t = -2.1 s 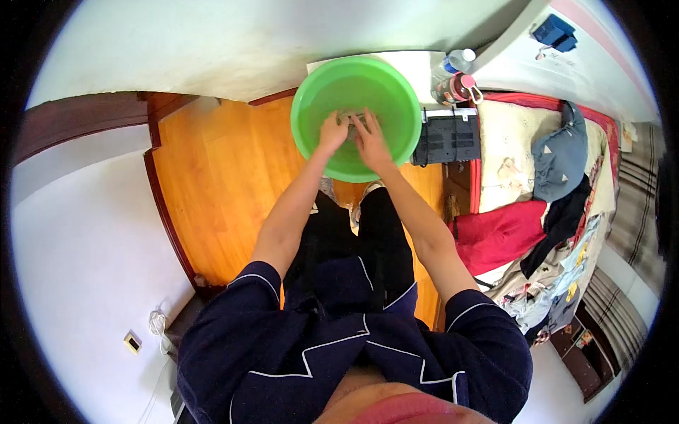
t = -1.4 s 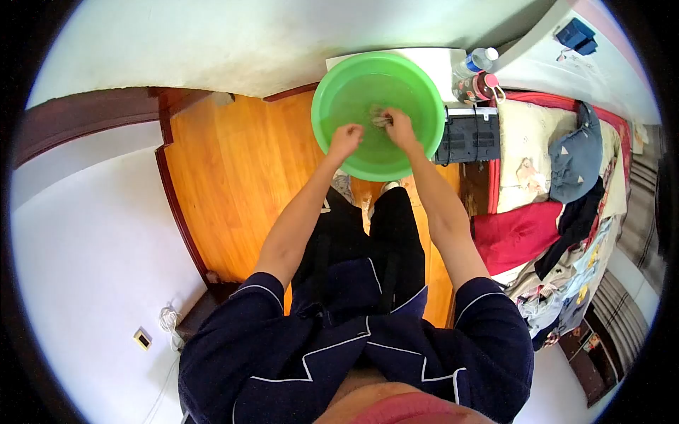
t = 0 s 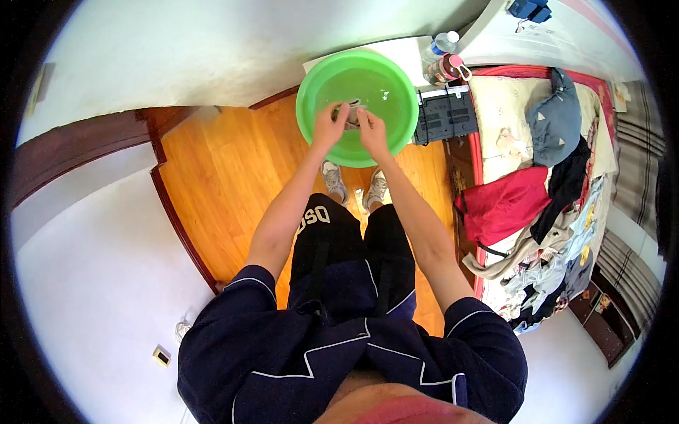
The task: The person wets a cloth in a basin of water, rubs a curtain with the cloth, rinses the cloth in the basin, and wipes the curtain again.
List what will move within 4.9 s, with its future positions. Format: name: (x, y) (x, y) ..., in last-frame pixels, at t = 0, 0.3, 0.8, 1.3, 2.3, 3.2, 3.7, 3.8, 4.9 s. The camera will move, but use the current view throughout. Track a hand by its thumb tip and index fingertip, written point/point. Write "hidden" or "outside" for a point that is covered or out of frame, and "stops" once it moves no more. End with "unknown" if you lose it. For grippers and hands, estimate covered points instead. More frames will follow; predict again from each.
left hand: (344, 105)/(337, 104) (341, 123)/(340, 121) (318, 105)/(316, 101) (337, 134)/(337, 124) (340, 122)/(338, 119) (339, 106)/(344, 113) (342, 119)/(338, 117) (339, 116)/(335, 115) (337, 130)/(337, 124)
right hand: (360, 111)/(355, 121) (374, 109)/(367, 117) (393, 102)/(393, 103) (369, 128)/(363, 116) (366, 116)/(360, 113) (349, 130)/(348, 121) (362, 116)/(362, 109) (362, 118)/(362, 112) (364, 134)/(360, 116)

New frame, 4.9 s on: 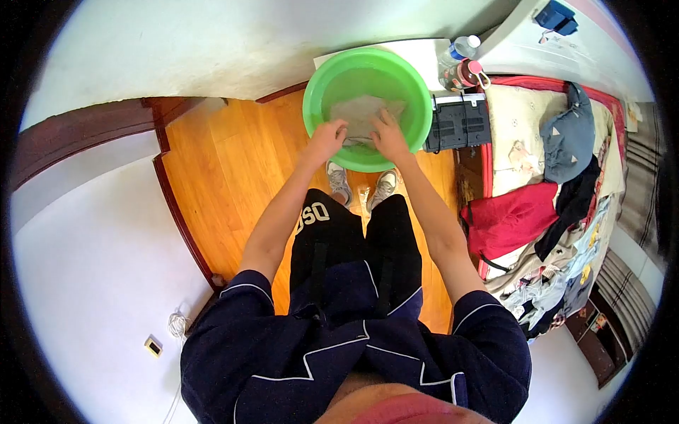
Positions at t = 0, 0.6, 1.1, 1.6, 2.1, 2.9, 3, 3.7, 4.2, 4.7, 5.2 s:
small grey-beige cloth: (364, 117) (370, 108) (350, 123) (359, 118) (366, 112) (370, 105) (367, 114) (378, 115) (353, 122) (356, 118) (362, 129)
left hand: (345, 131)/(346, 124) (352, 136)/(353, 130) (343, 110)/(356, 114) (348, 103)/(356, 114) (357, 108)/(359, 112) (331, 101)/(332, 102) (337, 118)/(336, 118) (344, 131)/(344, 131) (344, 109)/(357, 113) (346, 105)/(354, 112) (348, 104)/(358, 111)
right hand: (374, 137)/(371, 118) (376, 122)/(368, 110) (355, 122)/(354, 113) (358, 112)/(365, 115) (366, 117)/(373, 105) (397, 107)/(401, 106) (400, 111)/(409, 102) (377, 123)/(374, 109) (362, 121)/(361, 114) (357, 111)/(362, 115) (370, 131)/(377, 127)

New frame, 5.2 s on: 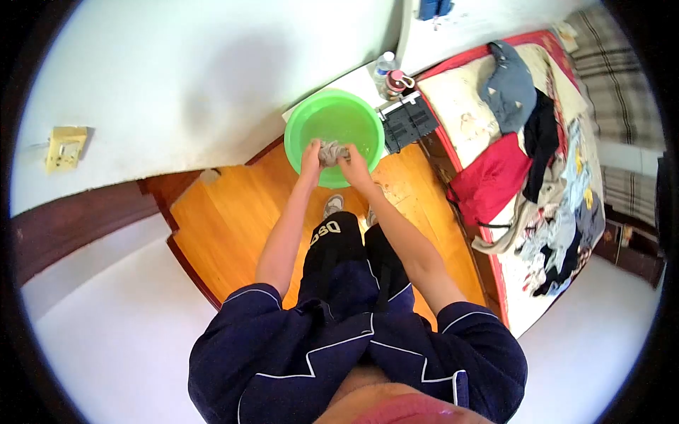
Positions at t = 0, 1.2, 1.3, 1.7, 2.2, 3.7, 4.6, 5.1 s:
small grey-beige cloth: (332, 154) (451, 373) (456, 382) (468, 385) (481, 383) (542, 359) (585, 317) (599, 292)
left hand: (317, 140)/(325, 142) (464, 372)/(459, 368) (471, 383)/(465, 382) (475, 382)/(474, 380) (494, 381)/(496, 377) (544, 356)/(543, 353) (586, 315)/(587, 314) (600, 291)/(601, 291)
right hand: (338, 153)/(342, 148) (451, 381)/(449, 375) (453, 388)/(453, 382) (467, 390)/(466, 389) (468, 394)/(466, 391) (547, 359)/(546, 360) (586, 320)/(587, 316) (599, 293)/(598, 292)

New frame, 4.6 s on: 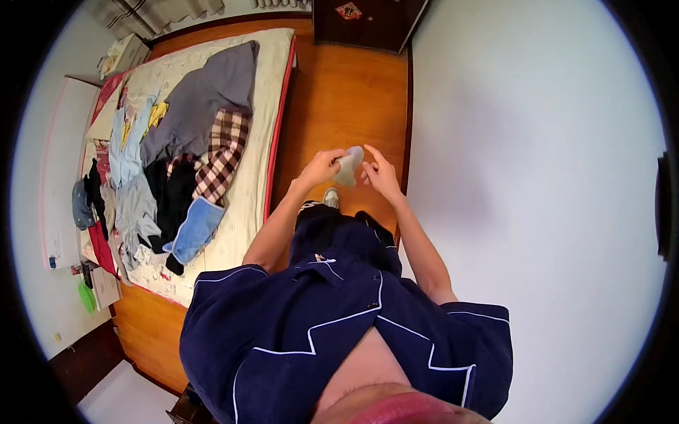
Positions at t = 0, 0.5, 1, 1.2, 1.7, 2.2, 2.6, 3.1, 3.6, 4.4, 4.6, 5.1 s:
small grey-beige cloth: (349, 165) (349, 79) (321, 22) (309, 5) outside outside outside outside outside (151, 8) (144, 10) (137, 8)
left hand: (338, 162)/(346, 152) (340, 76)/(347, 71) (313, 23)/(315, 27) (298, 5)/(307, 9) outside outside outside outside outside (146, 12)/(149, 12) (139, 14)/(142, 14) (134, 10)/(136, 11)
right hand: (367, 162)/(366, 150) (362, 76)/(364, 76) (326, 12)/(328, 13) outside outside outside outside outside outside/(182, 2) (152, 5)/(152, 8) (145, 7)/(145, 11) (140, 4)/(139, 7)

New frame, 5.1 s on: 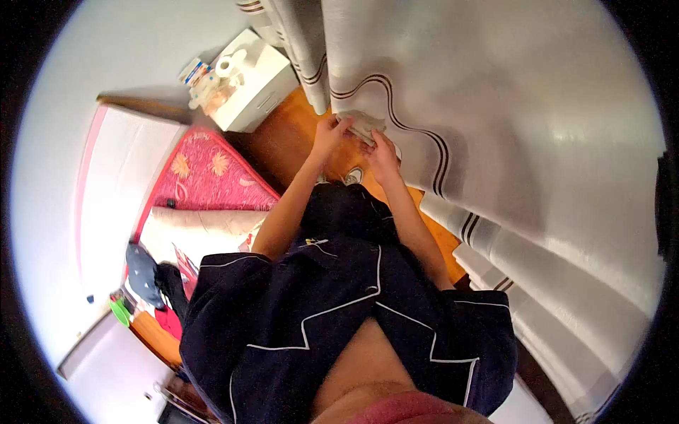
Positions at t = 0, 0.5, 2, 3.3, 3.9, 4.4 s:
small grey-beige cloth: (361, 126) (324, 76) (374, 75) (345, 98) (379, 72) (383, 68)
grey curtain with brown stripes: (467, 127) (467, 127) (411, 67) (395, 93) (401, 72) (399, 69)
left hand: (350, 117)/(351, 122) (312, 73)/(315, 75) (371, 66)/(363, 68) (340, 88)/(337, 95) (374, 72)/(372, 69) (375, 73)/(373, 69)
right hand: (375, 131)/(366, 130) (332, 77)/(328, 76) (387, 83)/(385, 81) (352, 103)/(350, 100) (383, 77)/(378, 83) (389, 81)/(385, 83)

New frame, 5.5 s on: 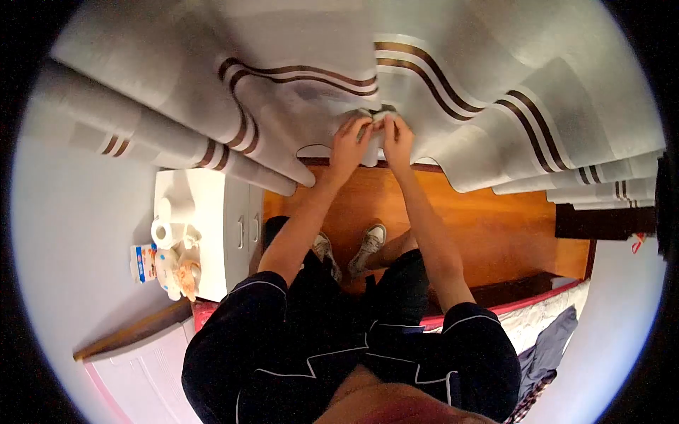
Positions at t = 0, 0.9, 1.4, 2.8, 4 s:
small grey-beige cloth: (375, 116) (293, 139) (332, 89) (268, 57) (379, 17)
grey curtain with brown stripes: (387, 74) (270, 91) (300, 53) (290, 43) (317, 29)
left hand: (370, 127)/(368, 119) (316, 147)/(309, 126) (294, 105)/(288, 81) (302, 93)/(277, 60) (319, 61)/(272, 29)
right hand: (385, 117)/(381, 121) (270, 159)/(272, 158) (331, 84)/(325, 71) (281, 61)/(254, 41) (367, 31)/outside

